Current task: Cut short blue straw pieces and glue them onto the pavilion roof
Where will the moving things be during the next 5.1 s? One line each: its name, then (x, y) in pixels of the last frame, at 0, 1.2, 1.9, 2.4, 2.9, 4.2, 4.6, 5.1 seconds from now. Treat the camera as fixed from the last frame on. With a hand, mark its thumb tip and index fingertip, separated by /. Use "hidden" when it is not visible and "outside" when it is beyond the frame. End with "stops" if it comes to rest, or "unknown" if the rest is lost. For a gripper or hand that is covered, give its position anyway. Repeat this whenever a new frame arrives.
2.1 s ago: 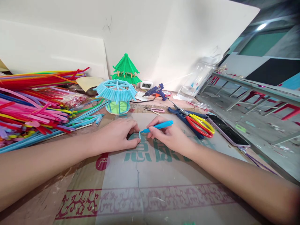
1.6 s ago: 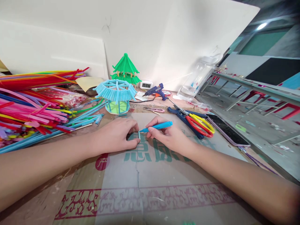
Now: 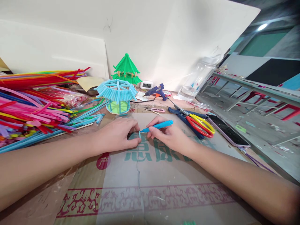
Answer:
left hand: (139, 139)/(135, 134) (140, 139)/(136, 134) (140, 139)/(137, 133) (140, 139)/(137, 134) (140, 132)/(139, 133) (140, 134)/(138, 135) stops

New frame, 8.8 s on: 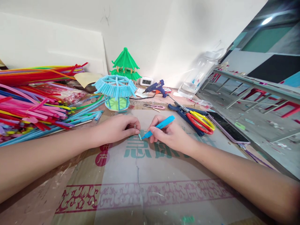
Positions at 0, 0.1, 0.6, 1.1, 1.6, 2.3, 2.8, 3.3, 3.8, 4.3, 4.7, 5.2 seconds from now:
blue marker pen: (158, 128) (158, 128) (158, 127) (158, 129) (158, 126) (159, 128) (160, 128) (158, 127) (159, 126) (156, 126) (160, 123) (165, 117)
short stick colored blue: (140, 136) (140, 136) (140, 137) (140, 136) (140, 136) (140, 137) (140, 137) (140, 136) (140, 135) (141, 136) (140, 135) (131, 124)
left hand: (139, 131)/(137, 132) (139, 131)/(137, 132) (139, 132)/(136, 132) (139, 131)/(136, 132) (138, 133)/(137, 133) (137, 132)/(138, 134) (137, 132)/(137, 133) (137, 132)/(138, 133) (137, 132)/(137, 134) (137, 133)/(137, 134) (136, 132)/(135, 132) (111, 115)/(117, 118)
right hand: (147, 129)/(152, 131) (148, 130)/(152, 131) (147, 130)/(151, 131) (147, 131)/(151, 132) (147, 129)/(150, 131) (148, 128)/(152, 131) (149, 129)/(152, 131) (148, 128)/(151, 130) (148, 128)/(152, 131) (147, 124)/(150, 128) (150, 120)/(154, 124) (154, 115)/(157, 120)

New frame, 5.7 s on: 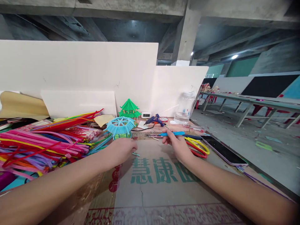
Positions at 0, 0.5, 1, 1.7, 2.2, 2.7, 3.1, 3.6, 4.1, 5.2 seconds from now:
blue marker pen: (171, 134) (172, 134) (166, 139) (156, 159) (154, 159) (158, 155) (157, 155) (156, 156) (155, 158) (155, 153)
short plain wooden stick: hidden hidden (142, 167) (143, 164) (140, 163) stops
left hand: (137, 146)/(138, 151) (156, 135)/(157, 138) (140, 164)/(142, 168) (138, 159)/(140, 160) (142, 168)/(140, 163) (141, 166)/(140, 158) (141, 166)/(139, 162) (141, 166)/(139, 161) (141, 166)/(139, 161) (143, 167)/(139, 161)
right hand: (166, 129)/(163, 133) (166, 131)/(163, 130) (158, 137)/(156, 138) (150, 162)/(141, 158) (148, 163)/(140, 158) (148, 156)/(151, 156) (147, 156)/(150, 155) (146, 158)/(150, 158) (146, 161)/(150, 161) (148, 158)/(149, 156)

